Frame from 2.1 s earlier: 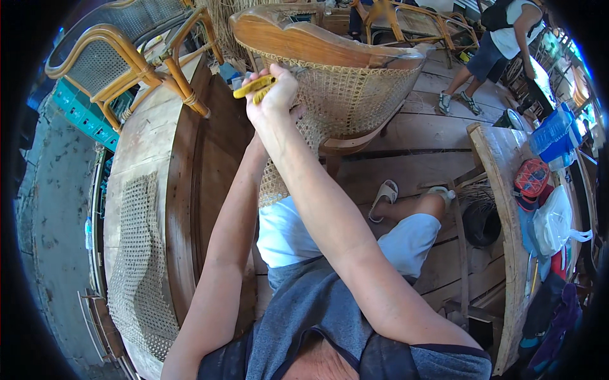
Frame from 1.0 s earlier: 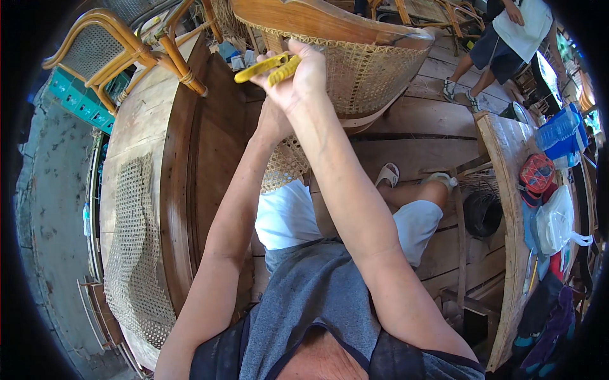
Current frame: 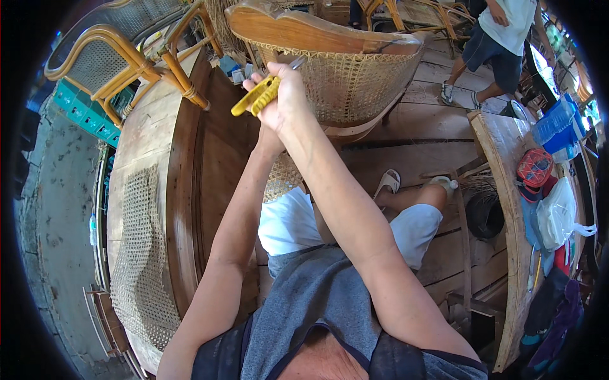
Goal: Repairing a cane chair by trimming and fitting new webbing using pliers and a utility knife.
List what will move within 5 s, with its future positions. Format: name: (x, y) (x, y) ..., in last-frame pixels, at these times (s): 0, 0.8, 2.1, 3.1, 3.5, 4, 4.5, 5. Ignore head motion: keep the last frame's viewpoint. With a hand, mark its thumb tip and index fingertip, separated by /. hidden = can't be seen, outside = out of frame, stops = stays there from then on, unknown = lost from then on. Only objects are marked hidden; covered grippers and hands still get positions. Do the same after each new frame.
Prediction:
yellow-handled shears: (265, 90) (274, 86) (317, 115) (323, 91) (336, 117) (338, 106) (351, 103) (355, 118)
woven cane webbing sheet: (325, 103) (330, 102) (306, 159) (314, 146) (310, 153) (316, 152) (325, 150) (321, 154)
left hand: (304, 117)/(297, 95) (304, 126)/(296, 103) (296, 115)/(279, 94) (305, 105)/(308, 97) (312, 107)/(316, 97) (314, 110)/(317, 104) (322, 115)/(321, 106) (324, 119)/(325, 111)
right hand: (271, 63)/(266, 67) (282, 60)/(276, 63) (300, 98)/(301, 89) (331, 72)/(316, 71) (332, 93)/(317, 94) (332, 81)/(314, 82) (359, 84)/(339, 85) (353, 96)/(334, 94)

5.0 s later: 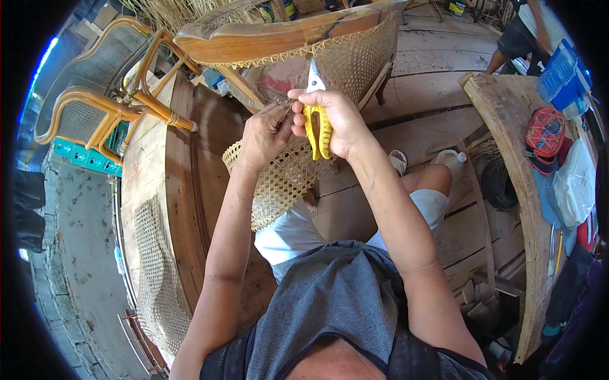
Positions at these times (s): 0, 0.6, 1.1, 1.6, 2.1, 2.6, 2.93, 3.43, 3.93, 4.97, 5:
yellow-handled shears: (317, 116) (326, 104) (323, 93) (358, 149) (347, 92) (333, 89) (336, 104) (336, 83) (352, 103) (347, 77) (348, 74)
woven cane webbing sheet: (295, 160) (302, 154) (310, 148) (318, 122) (317, 152) (317, 149) (310, 159) (316, 147) (316, 155) (331, 145) (331, 144)
left hand: (291, 122)/(289, 114) (294, 123)/(291, 118) (298, 128)/(294, 124) (293, 113)/(277, 102) (312, 111)/(305, 106) (310, 114)/(309, 104) (315, 121)/(307, 114) (317, 115)/(308, 111) (323, 120)/(317, 112) (326, 113)/(316, 113) (327, 113)/(317, 112)
right hand: (307, 94)/(290, 97) (317, 73)/(296, 77) (324, 67)/(301, 75) (344, 145)/(344, 141) (351, 75)/(326, 76) (331, 66)/(316, 72) (330, 77)/(315, 81) (341, 57)/(321, 65) (345, 78)/(329, 79) (350, 54)/(336, 60) (351, 51)/(336, 57)

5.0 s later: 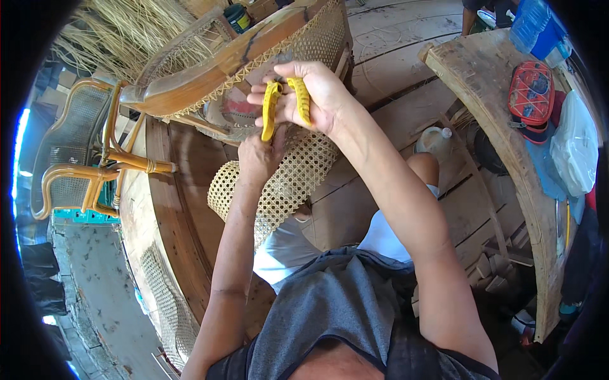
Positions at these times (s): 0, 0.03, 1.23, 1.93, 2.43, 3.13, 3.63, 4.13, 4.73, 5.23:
yellow-handled shears: (284, 93) (284, 90) (271, 90) (273, 94) (389, 98) (327, 134) (319, 128) (328, 130) (321, 128) (322, 116)
woven cane webbing sheet: (295, 161) (295, 161) (312, 171) (308, 171) (295, 148) (291, 121) (297, 111) (312, 89) (275, 102) (272, 91)
left hand: (282, 131)/(272, 133) (283, 130)/(273, 132) (313, 135)/(306, 131) (312, 141)/(308, 135) (291, 116)/(277, 98) (271, 97)/(260, 99) (274, 96)/(265, 98) (338, 169)/(338, 117) (296, 160)/(301, 141) (290, 145)/(296, 131)
right hand: (279, 68)/(267, 78) (279, 65)/(267, 76) (268, 64)/(265, 68) (272, 66)/(271, 67) (376, 107)/(371, 94) (322, 133)/(313, 139) (325, 111)/(307, 116) (329, 124)/(320, 134) (322, 116)/(308, 121) (329, 103)/(315, 112)

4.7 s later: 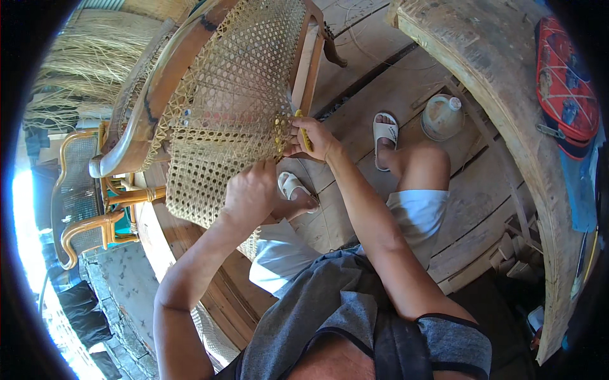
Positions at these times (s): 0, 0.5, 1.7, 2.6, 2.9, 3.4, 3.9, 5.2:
yellow-handled shears: (297, 128) (294, 117) (290, 103) (350, 186) (358, 181) (360, 178) (359, 177) hidden
woven cane webbing sheet: (233, 119) (221, 113) (238, 96) (234, 138) stops
left hand: (266, 181)/(269, 158) (246, 178)/(251, 159) (233, 174)/(243, 153) (305, 272)/(303, 265) (290, 267)/(294, 266) (294, 296)/(297, 291) (292, 373)/(294, 367) (236, 321)/(230, 305)
right hand: (295, 114)/(281, 123) (299, 99)/(285, 114) (302, 85)/(289, 98) (338, 184)/(344, 190) (348, 183)/(355, 185) (348, 181)/(355, 182) (349, 183)/(357, 187) (352, 186)/(358, 180)

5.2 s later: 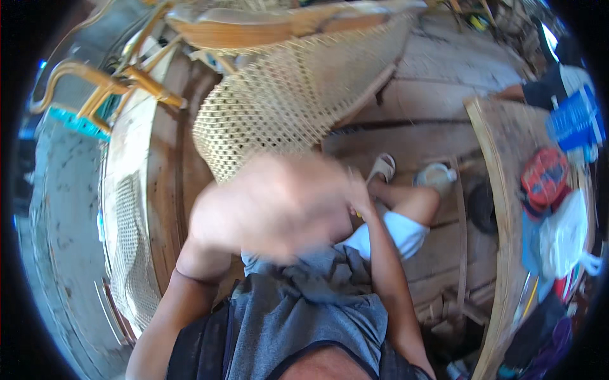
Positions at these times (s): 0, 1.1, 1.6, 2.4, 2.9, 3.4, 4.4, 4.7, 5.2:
yellow-handled shears: hidden (351, 183) (329, 140) (301, 118) (314, 126) (310, 113) (324, 111) stops
woven cane webbing sheet: (285, 100) (285, 100) (285, 100) (251, 103) (258, 100) (267, 95) (271, 92) (272, 93) (276, 95)
carved wooden armchair: (285, 28) (268, 40) (267, 31) stops
left hand: (325, 223)/(334, 201) (155, 31)/(160, 35) (295, 194)/(300, 181) (256, 142)/(276, 150) (264, 140)/(285, 149) (271, 145)/(288, 159) (279, 146)/(294, 169) (277, 143)/(293, 164) (280, 150)/(295, 171)
right hand: (347, 193)/(351, 192) (343, 190)/(350, 190) (323, 141)/(323, 140) (301, 108)/(293, 111) (309, 121)/(303, 125) (315, 101)/(302, 103) (326, 104)/(315, 110) (327, 108)/(317, 112) (328, 96)/(320, 99)

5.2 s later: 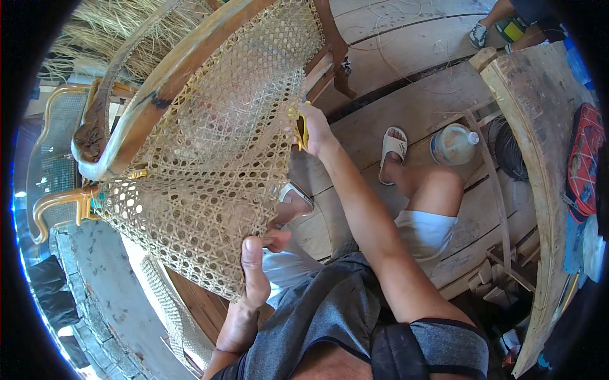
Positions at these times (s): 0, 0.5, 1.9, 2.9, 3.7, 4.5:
yellow-handled shears: (301, 122) (310, 101) (318, 92) (327, 87) (384, 46) outside
woven cane webbing sheet: (219, 161) (220, 153) (225, 150) (228, 153) (218, 166) (218, 166)
carved wooden armchair: (171, 84) (171, 84) (171, 84) (171, 84) (171, 84) (179, 93)
left hand: (245, 241)/(281, 235) (240, 244)/(277, 238) (241, 256)/(273, 247) (242, 266)/(262, 242) (269, 252)/(304, 232) (102, 148)/(114, 154)
right hand: (297, 103)/(290, 110) (304, 90)/(292, 95) (314, 75)/(304, 80) (323, 66)/(316, 74) (369, 44)/(375, 46) outside

